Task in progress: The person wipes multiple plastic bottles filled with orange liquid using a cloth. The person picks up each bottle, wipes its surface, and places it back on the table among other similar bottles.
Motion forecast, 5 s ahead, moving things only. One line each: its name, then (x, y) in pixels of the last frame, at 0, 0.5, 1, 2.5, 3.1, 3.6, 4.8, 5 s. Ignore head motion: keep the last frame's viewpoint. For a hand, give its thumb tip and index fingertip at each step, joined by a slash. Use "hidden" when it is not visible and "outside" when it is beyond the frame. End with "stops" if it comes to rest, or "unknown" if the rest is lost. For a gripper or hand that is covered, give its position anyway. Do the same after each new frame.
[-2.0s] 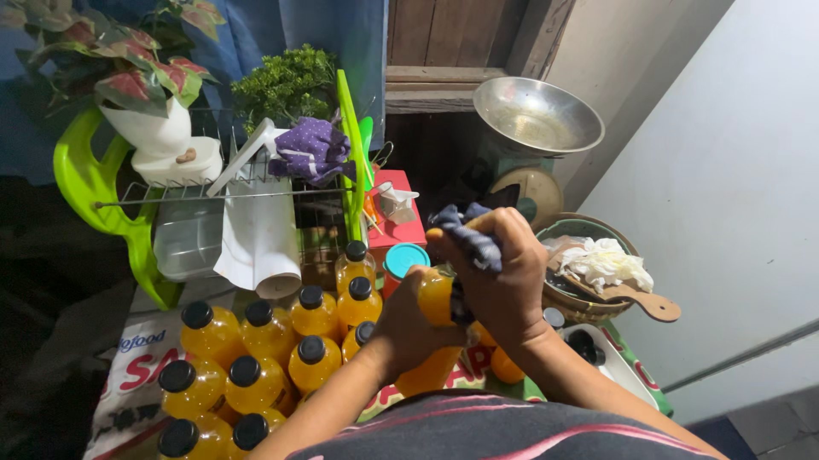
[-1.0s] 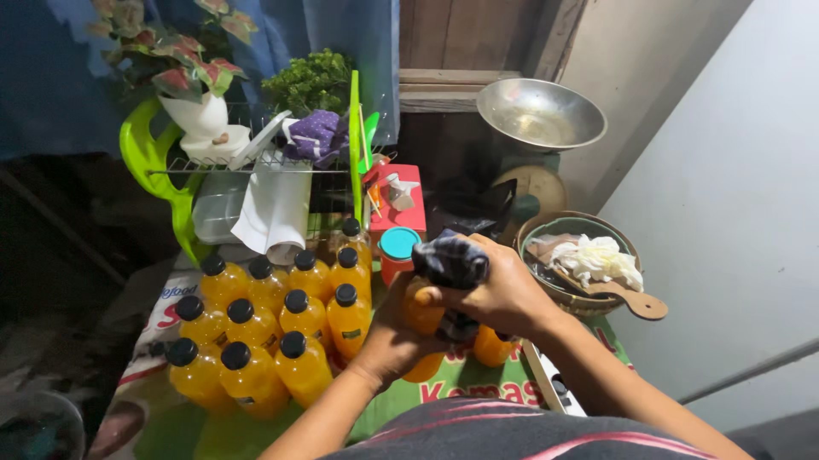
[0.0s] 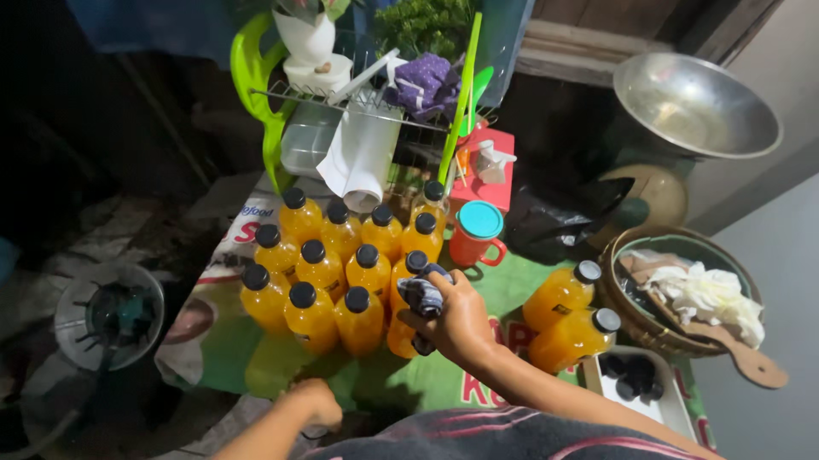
blue checkered cloth: (421, 298) (411, 298) (463, 290) (623, 266) (687, 179) (597, 296) (642, 246) (645, 233)
bottle of orange liquid: (573, 339) (573, 339) (573, 339) (557, 338) (608, 317) (539, 236) (575, 321) (589, 318)
left hand: (338, 418)/(321, 396) (346, 420)/(331, 407) (340, 420)/(325, 400) (613, 371)/(572, 291) (632, 233)/(656, 253) (530, 213)/(585, 251) (577, 239)/(604, 249) (593, 240)/(634, 259)
right hand: (402, 318)/(419, 281) (397, 316)/(408, 284) (440, 294)/(458, 268) (613, 283)/(610, 260) (652, 203)/(677, 164) (588, 363)/(598, 296) (630, 283)/(629, 235) (655, 241)/(644, 212)

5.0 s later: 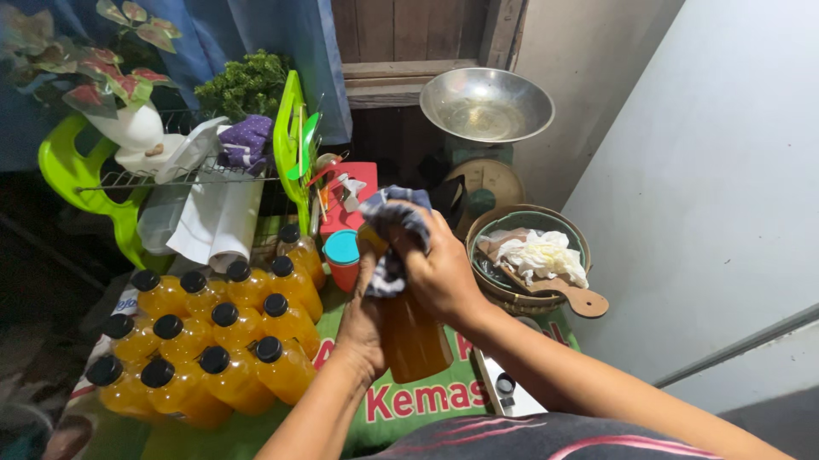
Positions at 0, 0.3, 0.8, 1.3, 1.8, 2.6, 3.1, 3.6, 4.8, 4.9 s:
blue checkered cloth: (394, 230) (430, 234) (432, 236) (445, 243) (438, 240) (436, 371) (433, 358) (438, 363) (449, 362) (450, 344)
bottle of orange liquid: (407, 313) (402, 290) (410, 288) (415, 298) (413, 305) (390, 267) (396, 256) (394, 272) (415, 296) (412, 296)
left hand: (362, 246)/(416, 252) (362, 241)/(419, 250) (393, 242)/(416, 260) (412, 248)/(421, 256) (410, 250)/(424, 260) (385, 212)/(379, 200) (432, 246)/(386, 206) (435, 274)/(387, 236) (449, 330)/(419, 263) (446, 330)/(413, 264)
right hand: (399, 234)/(392, 212) (431, 220)/(407, 242) (424, 228)/(410, 241) (443, 219)/(419, 248) (435, 222)/(413, 245) (426, 271)/(388, 301) (432, 278)/(398, 294) (411, 307)/(399, 316) (429, 276)/(410, 286) (449, 245)/(411, 265)

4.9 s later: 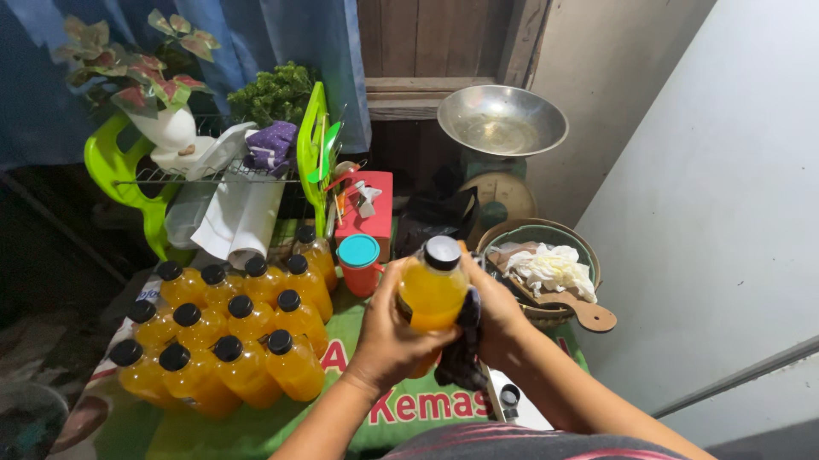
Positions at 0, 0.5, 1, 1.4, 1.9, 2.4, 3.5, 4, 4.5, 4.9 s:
blue checkered cloth: (462, 348) (451, 381) (451, 387) (468, 352) (387, 329) (369, 334) (382, 325) (394, 377) (399, 359) (395, 373)
bottle of orange liquid: (429, 296) (434, 287) (453, 285) (431, 320) (393, 357) (382, 378) (370, 358) (368, 352) stops
left hand: (460, 330)/(430, 267) (472, 315)/(438, 252) (494, 317)/(449, 242) (459, 344)/(426, 289) (406, 356)/(394, 334) (398, 357)/(388, 345) (389, 360)/(365, 327) (386, 357)/(368, 319) stops
right hand: (464, 251)/(427, 270) (440, 295)/(412, 313) (442, 306)/(423, 317) (452, 298)/(443, 315) (390, 352)/(381, 312) (380, 349)/(372, 325) (372, 303)/(381, 286) (387, 340)/(385, 363) (392, 316)/(388, 327) (389, 326)/(390, 336)

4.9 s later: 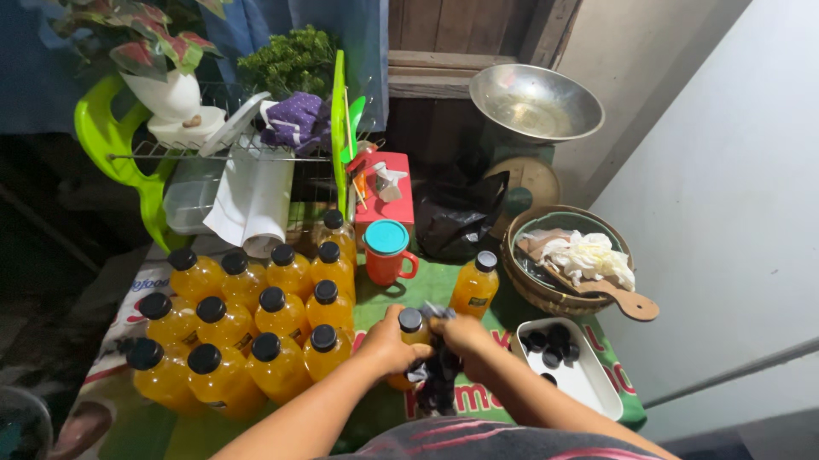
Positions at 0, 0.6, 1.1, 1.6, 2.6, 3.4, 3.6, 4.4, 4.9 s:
blue checkered cloth: (436, 368) (429, 379) (434, 362) (437, 350) (430, 336) (421, 340) (420, 356) (423, 358) (383, 312)
bottle of orange liquid: (408, 345) (409, 340) (408, 341) (406, 345) (402, 342) (398, 331) (397, 328) (395, 337) (386, 353)
left hand: (428, 351)/(405, 312) (432, 352)/(406, 312) (430, 351)/(406, 313) (421, 353)/(404, 306) (406, 344)/(409, 313) (402, 344)/(389, 304) (415, 342)/(383, 304) (405, 349)/(389, 298) (350, 323)/(335, 276)
right hand: (428, 319)/(427, 330) (428, 346)/(425, 356) (434, 321)/(425, 324) (430, 314)/(426, 318) (420, 305)/(413, 303) (421, 315)/(414, 309) (422, 330)/(416, 334) (426, 333)/(421, 332) (391, 334)/(381, 298)

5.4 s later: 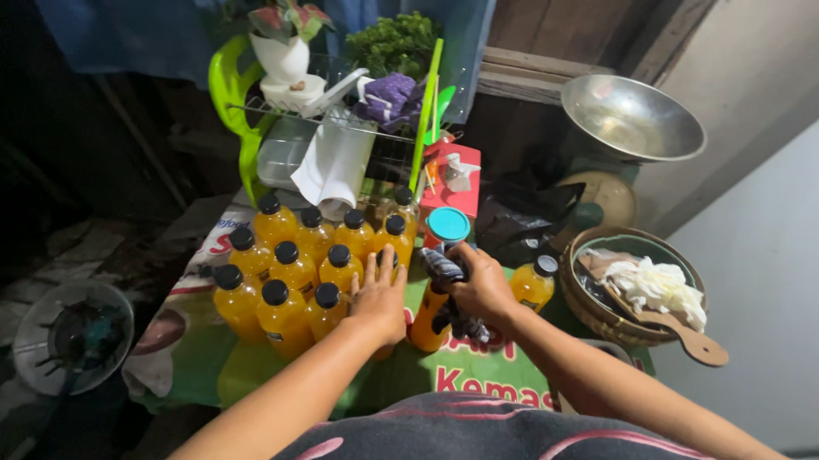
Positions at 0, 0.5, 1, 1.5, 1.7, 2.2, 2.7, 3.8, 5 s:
blue checkered cloth: (447, 281) (431, 245) (512, 229) (534, 289) (533, 291) (468, 321) (494, 335) (476, 341) (516, 270)
bottle of orange liquid: (430, 316) (420, 277) (431, 261) stops
bottle of orange liquid: (532, 284) (532, 284) (532, 284) (521, 305) (523, 307) (472, 353) (478, 337) (475, 329) (481, 335)
left hand: (398, 321)/(399, 262) (393, 327)/(397, 272) (395, 325)/(399, 271) (397, 321)/(404, 270) (400, 321)/(405, 269) (450, 344)/(437, 287) (480, 329)/(466, 306) (480, 327)/(469, 300) (497, 282)/(499, 276)
right hand: (441, 287)/(449, 259) (437, 247)/(424, 233) (532, 230)/(524, 203) (528, 281)/(531, 255) (531, 289)/(525, 259) (471, 329)/(456, 303) (498, 304)/(499, 300) (479, 319)/(459, 304) (517, 300)/(515, 280)

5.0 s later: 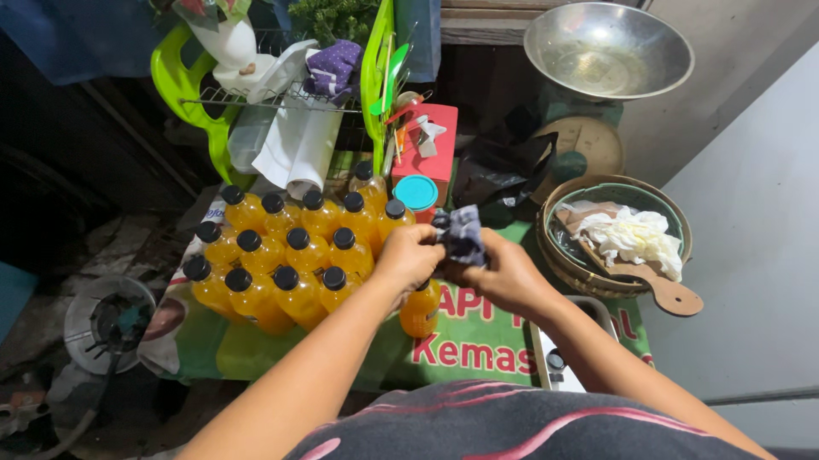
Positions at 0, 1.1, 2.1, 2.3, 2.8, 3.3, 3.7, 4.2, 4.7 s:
blue checkered cloth: (461, 238) (448, 309) (460, 326) (476, 299) (518, 179) (466, 229) (541, 217) (618, 245) (606, 255)
bottle of orange liquid: (418, 308) (418, 305) (423, 265) (430, 244) (436, 254) (421, 238) (443, 214) (496, 237) (483, 249)
left hand: (446, 251)/(450, 244) (424, 285)/(422, 266) (443, 182)/(432, 189) (464, 220)/(429, 170) (454, 226)/(443, 187) (449, 227)/(430, 179) (486, 240)/(447, 149) (525, 274)/(484, 183) (516, 285)/(483, 196)
right hand: (453, 270)/(455, 249) (444, 299)/(435, 309) (466, 256)/(428, 268) (477, 245)/(446, 244) (570, 121)/(522, 130) (452, 249)/(462, 178) (539, 151)/(540, 171) (534, 202)/(559, 178) (517, 220)/(547, 197)

